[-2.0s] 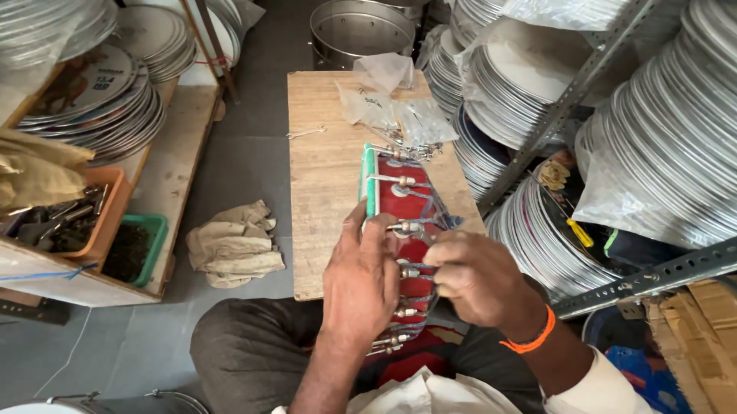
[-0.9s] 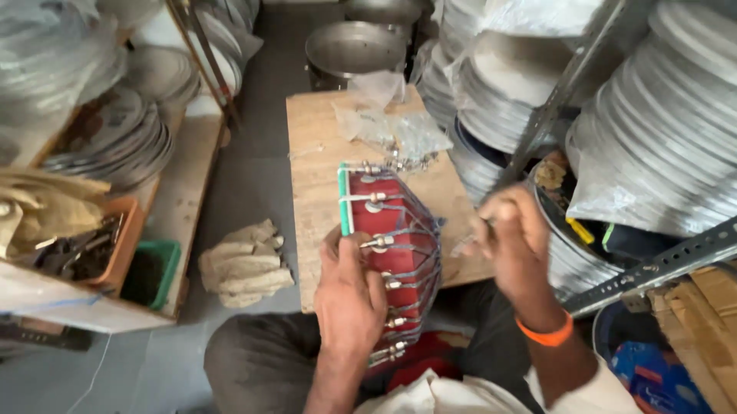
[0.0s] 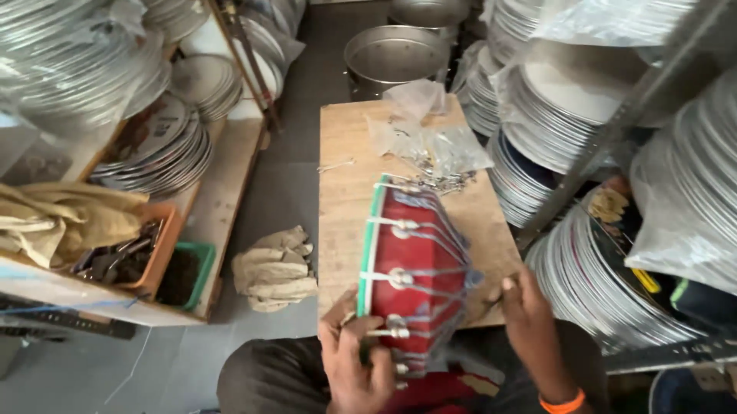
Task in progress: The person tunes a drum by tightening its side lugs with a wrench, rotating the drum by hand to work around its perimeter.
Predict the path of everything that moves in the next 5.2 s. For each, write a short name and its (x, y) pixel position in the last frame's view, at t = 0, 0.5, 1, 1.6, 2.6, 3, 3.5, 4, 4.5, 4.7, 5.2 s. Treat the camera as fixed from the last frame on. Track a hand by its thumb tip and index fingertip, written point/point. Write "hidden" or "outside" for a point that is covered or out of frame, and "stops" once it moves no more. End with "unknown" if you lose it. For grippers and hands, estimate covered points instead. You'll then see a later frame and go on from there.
red bowl-shaped drum with green rim and rope lacing: (415, 274) (443, 258) (366, 260) (377, 254) (397, 267) (390, 270) (379, 266) (381, 266) (373, 265) (373, 268) (350, 272)
steel open-ended wrench: (495, 300) (488, 229) (470, 248) (448, 269) (484, 302) (482, 328) (550, 282) (459, 305) (476, 284) (482, 276) (498, 257)
left hand: (371, 342)/(374, 316) (414, 291)/(415, 244) (340, 272)/(337, 230) (344, 268)/(345, 225) (374, 283)/(369, 254) (372, 287)/(367, 256) (354, 281)/(350, 251) (345, 282)/(341, 253) (332, 285)/(327, 259) (338, 290)/(330, 264) (298, 283)/(286, 263)
right hand: (504, 280)/(501, 271) (489, 238)/(488, 211) (474, 263)/(461, 250) (471, 274)/(466, 247) (503, 282)/(490, 302) (508, 298)/(482, 285) (550, 295)/(543, 306) (465, 309)/(463, 315) (472, 274)/(475, 279) (474, 270)/(480, 274) (495, 265)/(483, 270)

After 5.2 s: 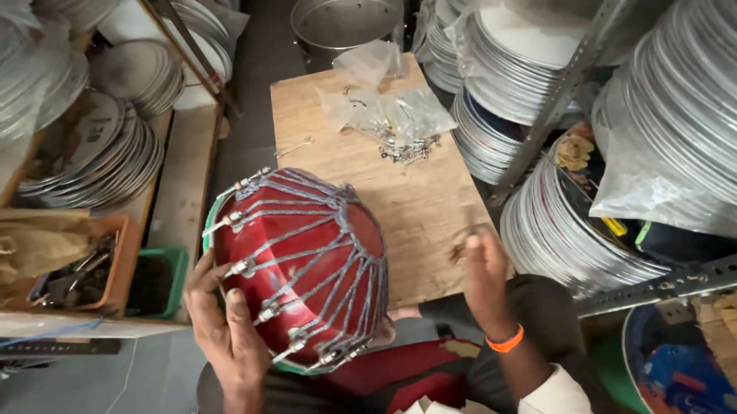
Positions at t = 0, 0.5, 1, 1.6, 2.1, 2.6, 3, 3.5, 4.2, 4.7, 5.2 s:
red bowl-shaped drum with green rim and rope lacing: (299, 268) (311, 261) (308, 259) (305, 252) (301, 262) (305, 263) (303, 268) (309, 259) (306, 259) (301, 257) (311, 254)
steel open-ended wrench: (470, 228) hidden hidden (449, 238) (380, 252) (376, 230) (379, 245) (409, 271) (523, 216) (491, 234) (391, 260)
left hand: (236, 290)/(225, 266) (237, 282)/(227, 256) (237, 284)/(223, 259) (244, 273)/(232, 246) (245, 284)/(235, 255) (253, 291)/(245, 261) (252, 296)/(244, 262) (253, 291)/(247, 260) (245, 289)/(237, 261) (242, 292)/(225, 268) (256, 287)/(241, 262)
right hand: (467, 238)/(455, 243) (428, 249)/(419, 248) (431, 231)/(422, 237) (446, 248)/(439, 244) (404, 271)/(407, 267) (404, 260)/(399, 252) (393, 264)/(400, 259) (436, 251)/(428, 253) (491, 226)/(476, 233) (471, 252)/(459, 255) (418, 264)/(415, 267)

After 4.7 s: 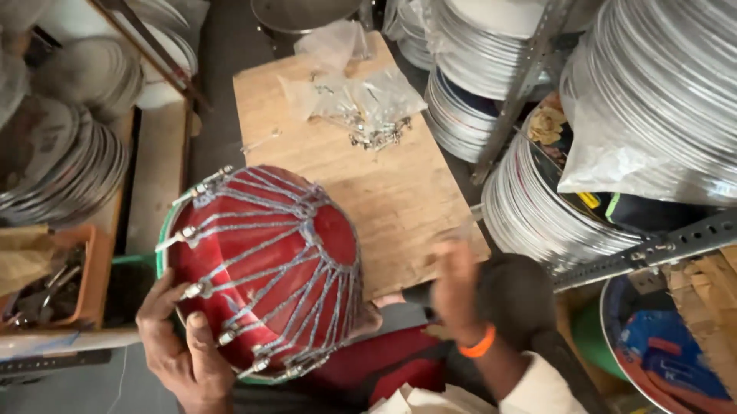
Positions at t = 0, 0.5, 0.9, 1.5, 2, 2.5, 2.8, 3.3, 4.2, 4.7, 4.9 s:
red bowl-shaped drum with green rim and rope lacing: (263, 271) (272, 267) (276, 265) (269, 258) (274, 266) (269, 287) (256, 288) (259, 288) hidden hidden hidden
steel open-ended wrench: (463, 228) (364, 262) (403, 245) (459, 220) (413, 227) (422, 258) (329, 290) (304, 277) hidden hidden hidden
left hand: (197, 315)/(183, 289) (212, 308)/(199, 282) (214, 308)/(200, 282) (211, 302)/(198, 277) (228, 296)/(217, 270) (255, 298)/(237, 268) (255, 303)/(233, 270) (265, 307)/(243, 272) outside outside outside
right hand: (443, 248)/(433, 251) (392, 265)/(390, 268) (392, 230)/(388, 232) (451, 237)/(441, 245) (426, 241)/(428, 239) (427, 263)/(437, 245) (334, 290)/(344, 253) (311, 290)/(302, 294) outside outside (93, 385)/(100, 372)

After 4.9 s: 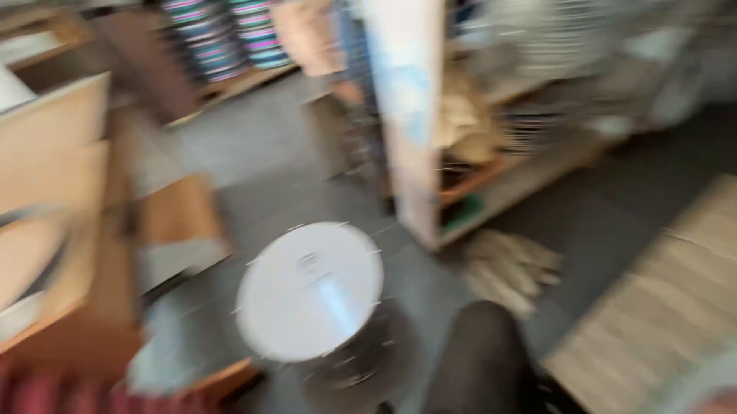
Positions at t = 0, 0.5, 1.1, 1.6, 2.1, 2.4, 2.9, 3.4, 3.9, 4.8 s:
left hand: (366, 318)/(359, 303) outside outside outside outside outside outside outside outside outside
right hand: (661, 321)/(647, 308) outside outside outside outside outside outside outside outside outside

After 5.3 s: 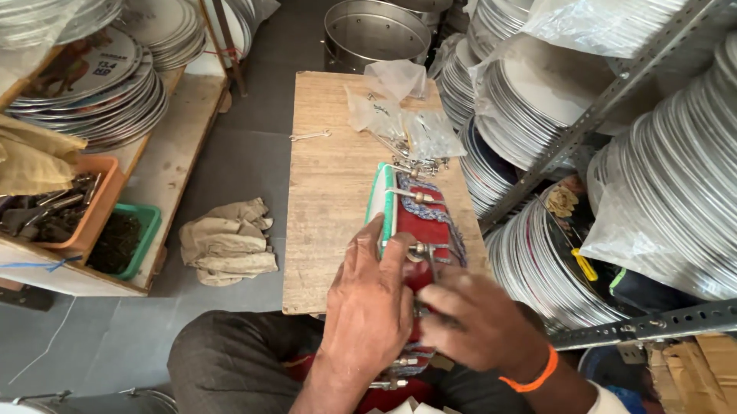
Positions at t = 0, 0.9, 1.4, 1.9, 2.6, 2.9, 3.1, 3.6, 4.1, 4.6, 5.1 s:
red bowl-shaped drum with green rim and rope lacing: (417, 265) (405, 281) (381, 275) (377, 285) (393, 231) (389, 227) (387, 225) (392, 224) (403, 234) stops
steel open-ended wrench: (435, 274) (479, 242) hidden hidden (485, 256) (448, 228) (420, 224) (414, 216) (432, 189) (439, 233) (436, 212)
left hand: (401, 283)/(402, 233) (380, 285)/(381, 245) (348, 229)/(345, 181) (357, 237)/(363, 217) (349, 220)/(359, 198) (358, 224)/(367, 200) (361, 222)/(369, 201) (369, 232)/(380, 202) (387, 243)/(399, 205) (387, 237)/(399, 202) (387, 244)/(397, 205)
right hand: (422, 336)/(430, 320) (516, 219)/(498, 209) (427, 344)/(419, 320) (402, 353)/(389, 347) (515, 245)/(492, 249) (494, 263)/(477, 250) (438, 254)/(437, 251) (426, 252)/(427, 234) (450, 135)/(440, 143) (453, 259)/(454, 254) (452, 211)/(444, 211)

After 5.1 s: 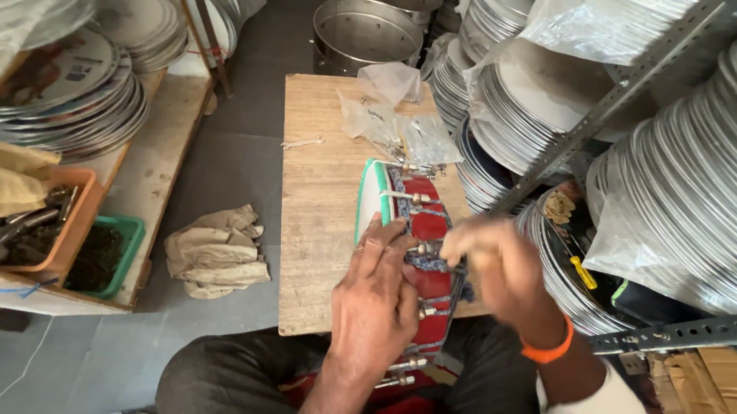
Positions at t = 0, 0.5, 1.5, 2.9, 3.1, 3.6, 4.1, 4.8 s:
red bowl-shaped drum with green rim and rope lacing: (415, 268) (406, 287) (398, 267) (379, 236) (387, 238) (390, 246) (395, 241) (400, 253)
steel open-ended wrench: (451, 248) (449, 232) hidden (405, 243) (412, 213) (439, 254) (423, 273) (425, 208)
left hand: (397, 280)/(408, 239) (382, 295)/(390, 261) (389, 256)/(399, 247) (361, 261)/(371, 232) (372, 268)/(380, 238) (375, 263)/(384, 231) (377, 261)/(388, 232) (383, 271)/(395, 236)
right hand: (469, 248)/(459, 247) (481, 189)/(463, 189) (432, 303)/(434, 274) (408, 284)/(408, 269) (413, 173)/(404, 187) (467, 276)/(465, 276) (409, 314)/(414, 304) (421, 173)/(414, 190)

